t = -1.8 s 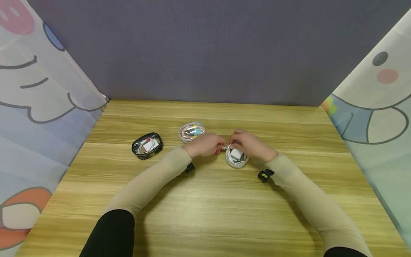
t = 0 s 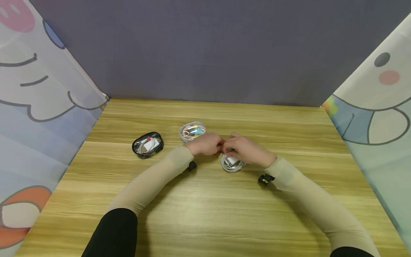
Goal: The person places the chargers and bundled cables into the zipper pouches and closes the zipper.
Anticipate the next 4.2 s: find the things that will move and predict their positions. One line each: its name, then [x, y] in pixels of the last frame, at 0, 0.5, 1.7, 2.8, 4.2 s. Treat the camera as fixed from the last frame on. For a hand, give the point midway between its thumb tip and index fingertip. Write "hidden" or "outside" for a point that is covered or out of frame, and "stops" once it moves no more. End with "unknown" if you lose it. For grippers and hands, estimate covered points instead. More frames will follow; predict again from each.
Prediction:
white zipper pouch with clear lid: [233, 161] [233, 161] [236, 161] [234, 155] [238, 151]
right hand: [226, 157] [225, 158] [233, 151] [227, 145] [234, 140]

